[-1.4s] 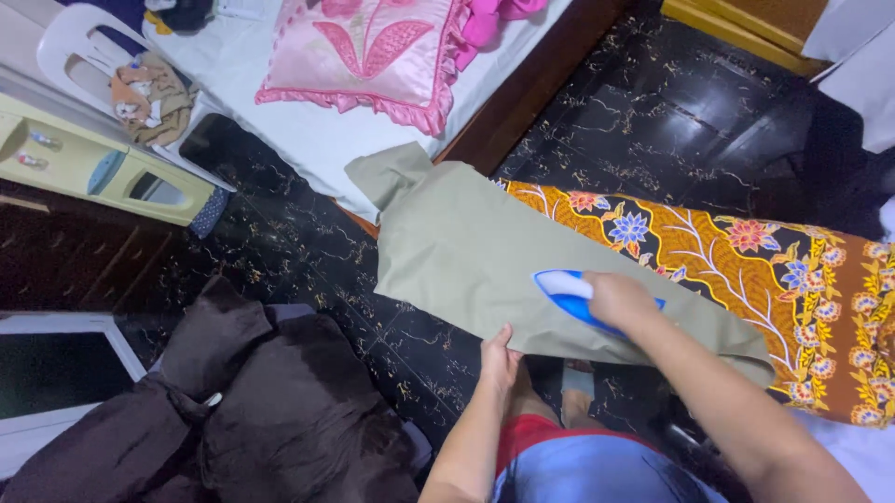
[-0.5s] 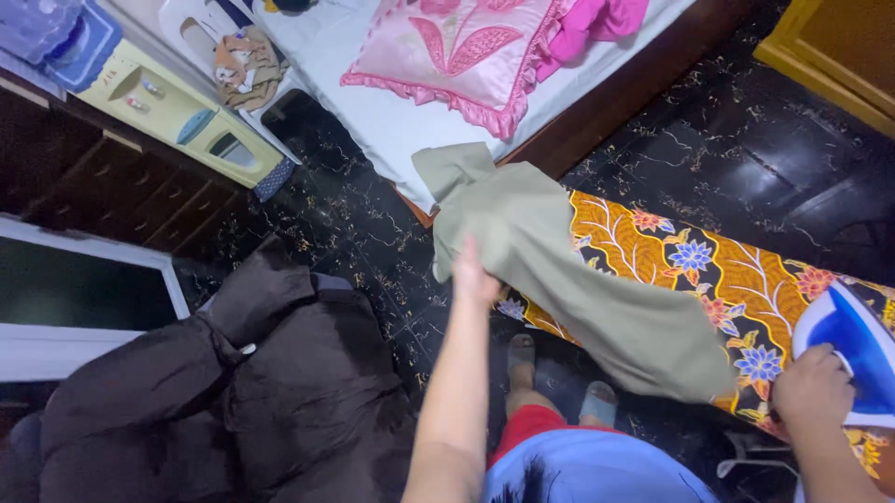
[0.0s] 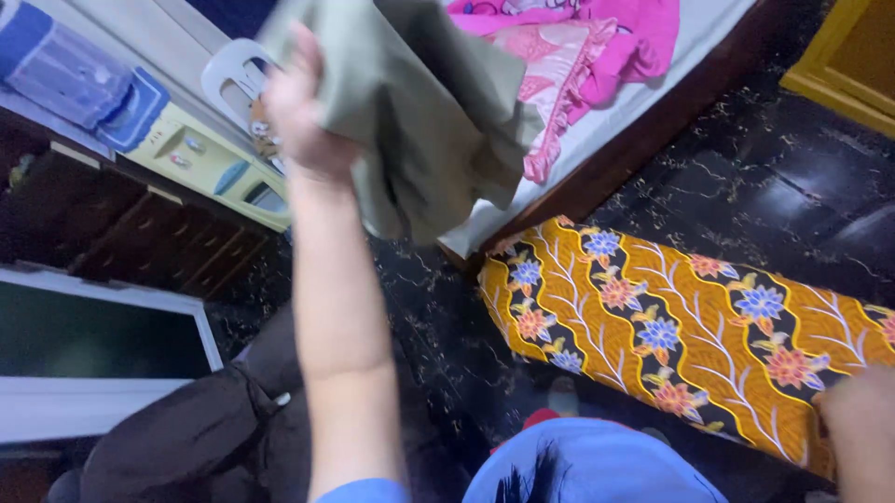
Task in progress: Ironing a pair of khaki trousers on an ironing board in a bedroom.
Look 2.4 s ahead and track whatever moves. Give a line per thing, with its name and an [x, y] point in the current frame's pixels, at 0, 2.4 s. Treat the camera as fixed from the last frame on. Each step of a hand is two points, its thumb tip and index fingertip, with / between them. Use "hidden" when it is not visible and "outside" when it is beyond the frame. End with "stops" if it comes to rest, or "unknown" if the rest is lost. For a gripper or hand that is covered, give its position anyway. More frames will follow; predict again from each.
khaki trousers: [427, 119] [617, 306]
left hand: [296, 37]/[327, 10] [431, 186]/[429, 181]

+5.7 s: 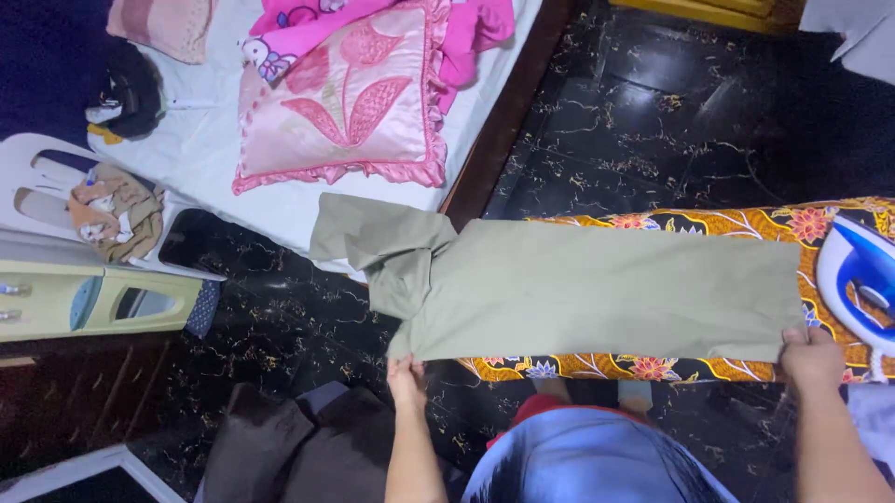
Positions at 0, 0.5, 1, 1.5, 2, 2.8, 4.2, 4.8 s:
khaki trousers: [559, 289] [562, 291] [552, 303] [556, 296] [558, 294] [572, 292] [552, 277] [529, 283]
blue and white iron: [861, 284] [861, 284] [861, 284] [861, 284] [861, 284] [861, 284] [545, 356] [593, 297]
left hand: [410, 353]/[406, 351] [415, 330]/[389, 325] [492, 241]/[492, 235] [529, 264]/[530, 252] [588, 324]/[579, 284] [585, 354]/[572, 325] [492, 346]/[481, 347] [509, 332]/[496, 329]
right hand: [787, 326]/[799, 332] [781, 322]/[807, 320] [779, 260]/[786, 266] [646, 270]/[674, 246] [692, 274]/[717, 253] [746, 328]/[764, 296] [542, 334]/[533, 321] [600, 281]/[598, 262]

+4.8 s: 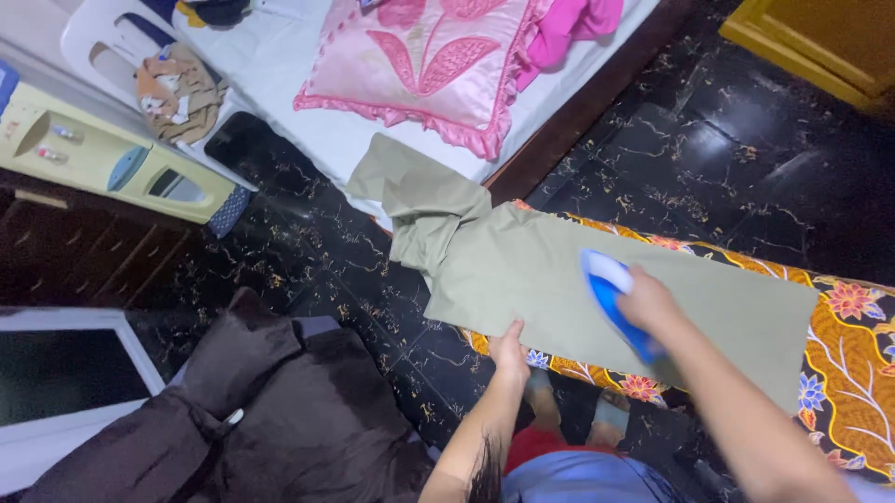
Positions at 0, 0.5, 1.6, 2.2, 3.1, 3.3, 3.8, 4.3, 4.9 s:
blue and white iron: [618, 303] [683, 276] [729, 312] [703, 327] [629, 289] [751, 308] [743, 351] [709, 356] [631, 344]
left hand: [517, 320]/[505, 315] [517, 318]/[510, 320] [515, 313]/[510, 316] [513, 318]/[508, 322] [512, 318]/[503, 316] [510, 317]/[503, 315] [512, 315]/[507, 316] [504, 317]/[503, 316] [499, 322]/[501, 320]
right hand: [627, 296]/[630, 278] [689, 264]/[701, 251] [733, 322]/[753, 297] [693, 318]/[725, 311] [617, 283]/[633, 258] [735, 287]/[775, 281] [742, 329]/[761, 334] [707, 362]/[710, 338] [621, 341]/[633, 319]

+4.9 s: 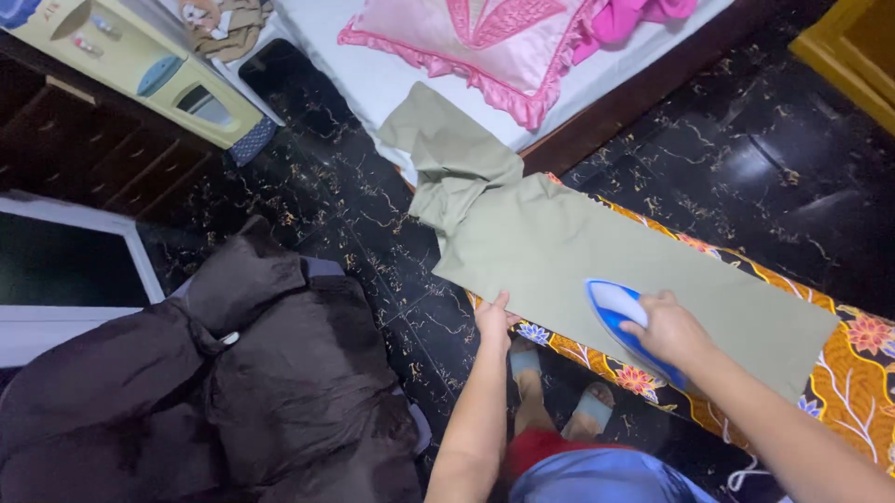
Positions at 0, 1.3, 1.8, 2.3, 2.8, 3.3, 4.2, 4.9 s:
khaki trousers: [580, 258] [566, 251] [564, 245] [582, 246] [599, 246] [590, 254] [578, 269] [579, 264]
blue and white iron: [632, 328] [614, 294] [618, 292] [582, 278] [713, 272] [770, 323] [591, 235] [619, 233]
left hand: [504, 290]/[506, 289] [502, 291]/[506, 296] [504, 293]/[507, 298] [502, 300]/[488, 291] [625, 298]/[621, 262] [617, 307]/[615, 267] [491, 286]/[479, 287] [488, 285]/[487, 289]
right hand: [622, 326]/[638, 307] [617, 295]/[630, 276] [623, 305]/[628, 274] [574, 277]/[590, 257] [713, 260]/[749, 257] [773, 309]/[811, 321] [580, 227]/[604, 210] [609, 224]/[632, 213]

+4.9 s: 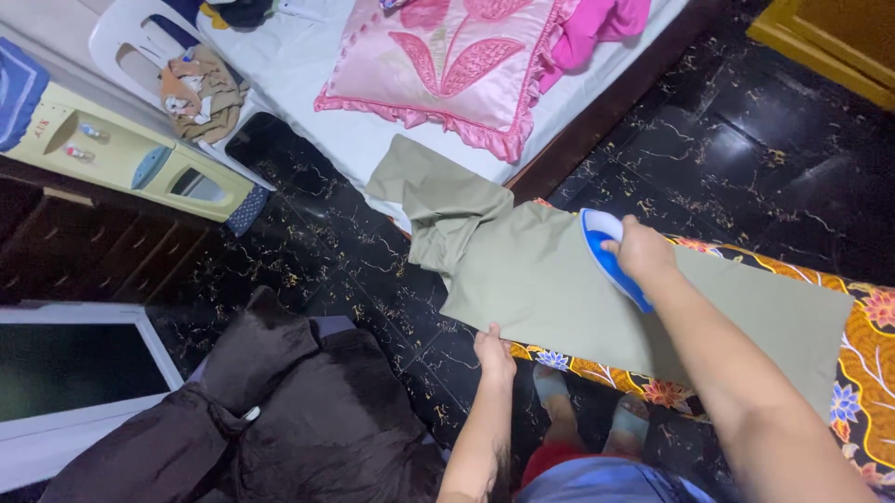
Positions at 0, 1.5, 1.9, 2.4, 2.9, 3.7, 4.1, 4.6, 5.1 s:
khaki trousers: [580, 286] [583, 290] [580, 287] [582, 282] [592, 283] [610, 288] [586, 283] stops
blue and white iron: [615, 257] [728, 357] [668, 343] [658, 343] [732, 320] [791, 387] [644, 353] [778, 314] [759, 336]
left hand: [493, 323]/[494, 327] [523, 328]/[522, 330] [524, 331]/[522, 334] [523, 332]/[522, 336] [607, 338]/[599, 307] [599, 318]/[602, 292] [529, 332]/[519, 335] [531, 328]/[529, 331] [556, 326]/[552, 332]
right hand: [603, 250]/[624, 235] [736, 366]/[742, 336] [665, 349]/[663, 316] [650, 341]/[655, 313] [716, 307]/[741, 284] [774, 383]/[791, 365] [638, 358]/[645, 339] [759, 299]/[786, 288] [746, 326]/[768, 312]

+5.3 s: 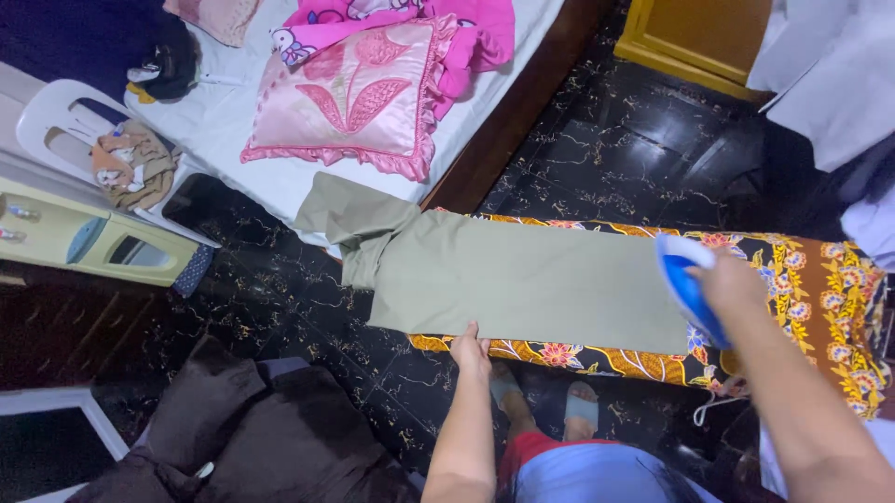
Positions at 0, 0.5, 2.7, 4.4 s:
khaki trousers: [496, 277] [497, 279] [523, 290] [562, 302]
blue and white iron: [692, 288] [770, 314] [779, 313] [871, 351]
left hand: [473, 320]/[471, 325] [427, 322]/[424, 320] [581, 298]/[585, 282] [751, 387]/[759, 378]
right hand: [689, 271]/[718, 261] [725, 324]/[738, 322] [686, 298]/[682, 269] [861, 382]/[876, 385]

